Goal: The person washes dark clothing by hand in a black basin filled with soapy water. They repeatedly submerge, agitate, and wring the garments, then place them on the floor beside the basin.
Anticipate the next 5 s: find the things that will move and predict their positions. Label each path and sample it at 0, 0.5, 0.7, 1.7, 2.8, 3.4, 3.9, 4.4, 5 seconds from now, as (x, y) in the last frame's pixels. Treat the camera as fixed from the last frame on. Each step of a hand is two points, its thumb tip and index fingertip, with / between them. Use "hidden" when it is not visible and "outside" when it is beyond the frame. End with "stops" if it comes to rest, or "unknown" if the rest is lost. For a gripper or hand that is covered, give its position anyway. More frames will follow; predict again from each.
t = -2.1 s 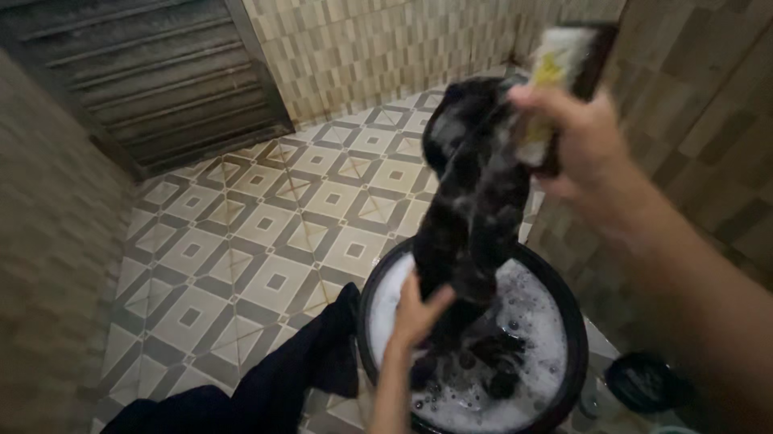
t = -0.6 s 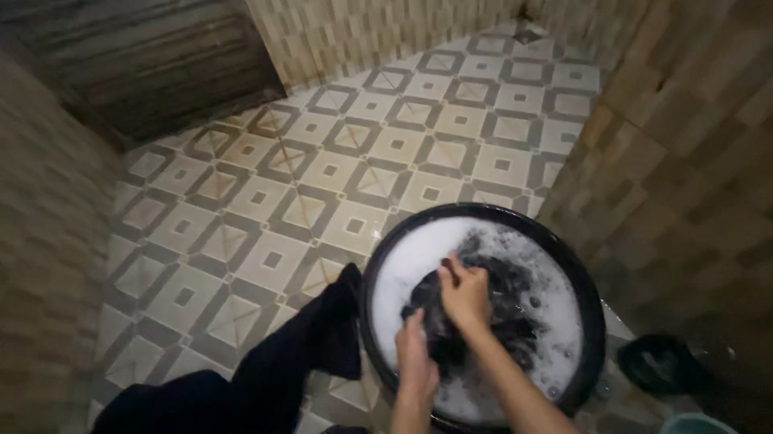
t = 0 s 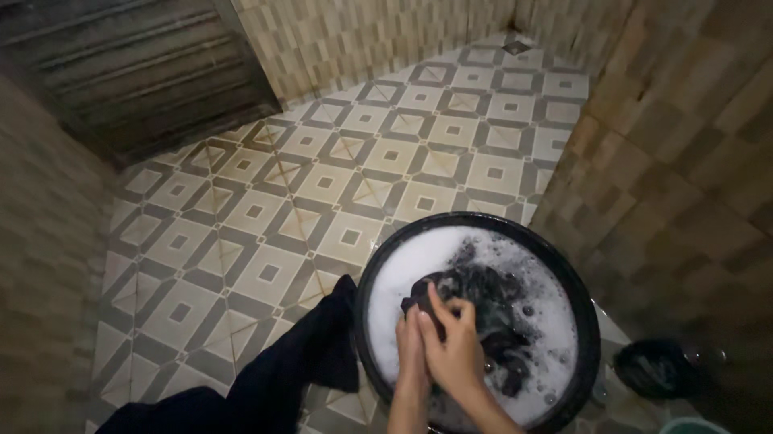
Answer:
wooden scrub brush: (431, 304) (435, 305) (440, 293) (467, 297) (671, 76) (504, 269) (469, 321) (429, 332) (464, 294)
black jeans with brown patch: (465, 313) (472, 311) (480, 317) (455, 340) (524, 226) (470, 328) (467, 326) (472, 314) (465, 323)
left hand: (417, 308)/(430, 304) (415, 309)/(431, 304) (416, 319)/(425, 314) (415, 338)/(433, 331) (448, 314)/(442, 322) (424, 327)/(422, 328) (411, 325)/(426, 317) (404, 310)/(424, 302) (410, 314)/(428, 303)
right hand: (429, 312)/(438, 286) (417, 322)/(425, 292) (434, 292)/(443, 267) (461, 291)/(467, 274) (619, 112)/(600, 63) (494, 274)/(509, 256) (466, 322)/(472, 298) (421, 340)/(428, 312) (456, 278)/(468, 273)

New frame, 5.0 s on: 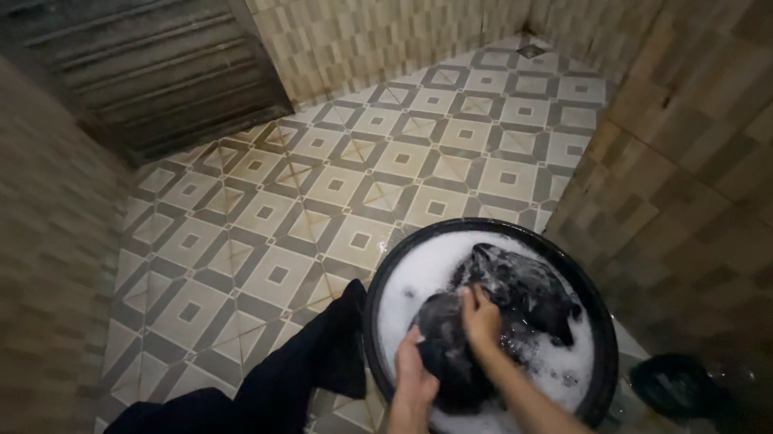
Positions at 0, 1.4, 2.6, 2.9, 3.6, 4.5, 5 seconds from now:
wooden scrub brush: (471, 301) (469, 298) (437, 355) (417, 350) (447, 336) (512, 353) (515, 264)
black jeans with brown patch: (471, 332) (466, 322) (460, 319) (463, 315) (439, 341) (457, 332) (461, 317)
left hand: (415, 321)/(434, 311) (426, 326)/(449, 313) (415, 338)/(435, 331) (415, 348)/(435, 340) (402, 353)/(422, 340) (409, 295)/(430, 298) (440, 329)/(417, 326)
right hand: (462, 285)/(475, 280) (464, 295)/(465, 277) (437, 339)/(440, 321) (418, 364)/(410, 338) (441, 339)/(442, 317) (484, 352)/(483, 339) (495, 253)/(503, 253)

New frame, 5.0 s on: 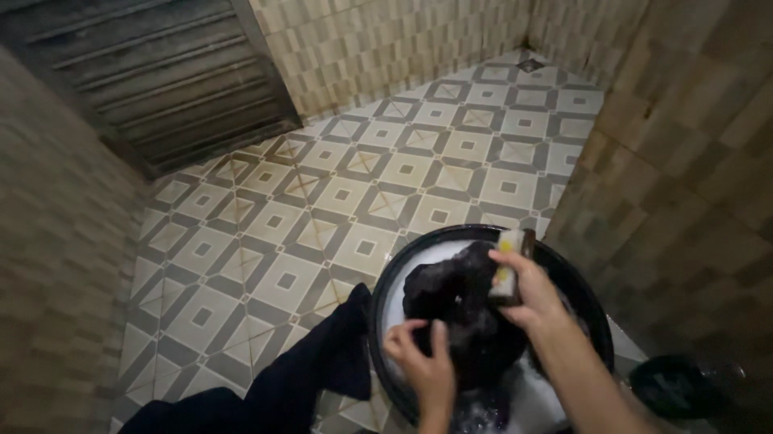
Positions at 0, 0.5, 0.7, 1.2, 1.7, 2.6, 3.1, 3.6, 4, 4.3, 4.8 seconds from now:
wooden scrub brush: (512, 265) (440, 319) (448, 288) (476, 294) (426, 344) (411, 353) (457, 340) (459, 373) (476, 365) (545, 290) (514, 210)
black jeans with brown patch: (461, 316) (429, 315) (432, 320) (431, 323) (421, 321) (414, 324) (419, 336) (421, 327) (432, 323) (465, 312) (473, 278)
left hand: (442, 327)/(419, 324) (414, 307)/(433, 292) (421, 324)/(444, 313) (409, 340)/(425, 326) (391, 350)/(411, 344) (388, 339)/(405, 334) (373, 341)/(402, 323) (377, 318)/(392, 304) (395, 291)/(414, 284) (518, 383)/(482, 328) (391, 293)/(423, 285)
right hand: (493, 254)/(501, 255) (439, 332)/(445, 296) (441, 285)/(449, 263) (472, 277)/(475, 265) (424, 351)/(428, 327) (410, 351)/(416, 324) (449, 334)/(452, 317) (456, 375)/(454, 357) (475, 362)/(469, 356) (532, 288)/(530, 284) (499, 205)/(508, 192)

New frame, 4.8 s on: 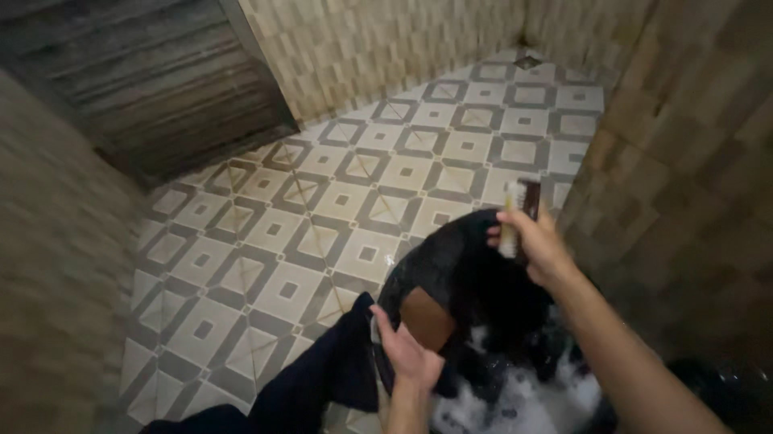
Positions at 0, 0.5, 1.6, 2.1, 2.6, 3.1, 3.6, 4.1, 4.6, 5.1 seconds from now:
wooden scrub brush: (519, 218) (454, 282) (456, 307) (490, 340) (540, 216) (453, 311) (432, 337) (438, 354) (487, 354) (511, 331)
black jeans with brown patch: (477, 289) (461, 331) (482, 332) (457, 326) (476, 306) (468, 321) (459, 324) (448, 322) (456, 322) (447, 321)
left hand: (393, 306)/(426, 296) (410, 319)/(432, 311) (424, 324)/(440, 317) (442, 345)/(416, 331) (400, 324)/(414, 311) (412, 330)/(429, 322) (396, 327)/(409, 319) (389, 319)/(406, 311) (462, 368)/(422, 357) (399, 320)/(420, 309)
right hand: (503, 213)/(512, 199) (448, 286)/(453, 262) (449, 305)/(461, 288) (498, 320)/(512, 334) (554, 194)/(555, 192) (447, 303)/(446, 283) (437, 338)/(435, 317) (442, 356)/(447, 335) (505, 335)/(480, 340) (531, 313)/(501, 323)

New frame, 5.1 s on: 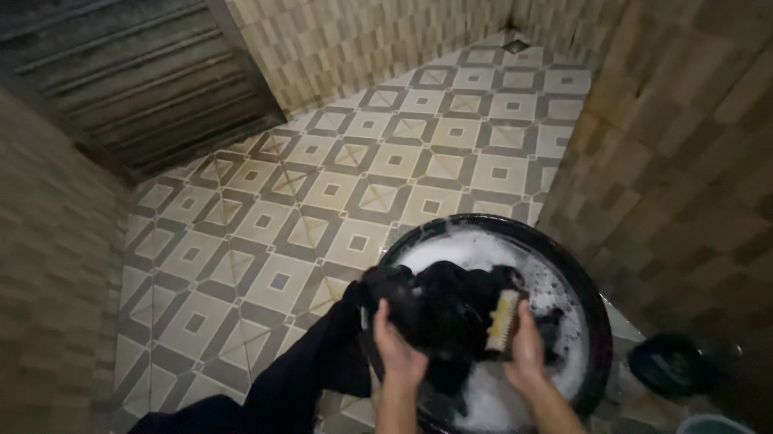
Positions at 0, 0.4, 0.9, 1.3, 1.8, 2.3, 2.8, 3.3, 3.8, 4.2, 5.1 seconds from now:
wooden scrub brush: (505, 322) (474, 324) (447, 325) (451, 321) (484, 327) (501, 315) (540, 238) (453, 309) (468, 283) (462, 299) (422, 300)
black jeans with brown patch: (442, 313) (449, 321) (450, 308) (446, 305) (449, 312) (451, 309) (472, 309) (463, 309) (456, 328) (447, 324) (416, 325)
left hand: (394, 315)/(415, 303) (424, 321)/(447, 315) (422, 317)/(443, 311) (417, 315)/(440, 307) (409, 317)/(430, 305) (478, 342)/(435, 319) (441, 312)/(449, 312) (428, 298)/(449, 294) (425, 318)/(444, 311) (409, 318)/(432, 308) (371, 313)/(395, 294)
right hand: (524, 304)/(495, 314) (469, 312)/(473, 296) (442, 333)/(451, 304) (443, 327)/(456, 300) (476, 318)/(488, 307) (497, 301)/(489, 297) (541, 215)/(532, 222) (453, 310)/(458, 279) (457, 281)/(466, 263) (453, 293)/(458, 280) (428, 302)/(428, 275)

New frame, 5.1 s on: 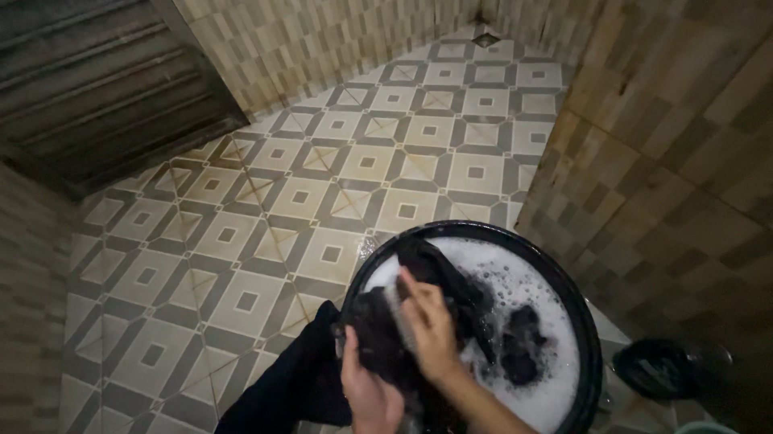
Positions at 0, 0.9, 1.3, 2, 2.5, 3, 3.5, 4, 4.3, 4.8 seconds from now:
wooden scrub brush: (403, 309) (380, 298) (376, 310) (341, 366) (375, 311) (391, 315) (421, 309) (361, 329) (332, 350) (403, 311)
black jeans with brown patch: (399, 338) (374, 342) (367, 356) (375, 332) (357, 343) (359, 335) (373, 333) (354, 337) (370, 331) (369, 338)
left hand: (349, 329)/(374, 306) (319, 338)/(345, 308) (341, 330)/(326, 350) (331, 358)/(325, 361) (330, 361)/(325, 365) (364, 333)/(323, 315) (344, 328)/(330, 335) (362, 371)/(330, 338) (369, 367)/(334, 339) (361, 368)/(326, 342)
right hand: (409, 310)/(408, 282) (379, 323)/(384, 296) (373, 328)/(375, 300) (335, 385)/(328, 359) (356, 328)/(363, 312) (394, 301)/(396, 282) (424, 294)/(424, 274) (353, 347)/(348, 322) (346, 354)/(342, 330) (392, 323)/(385, 305)

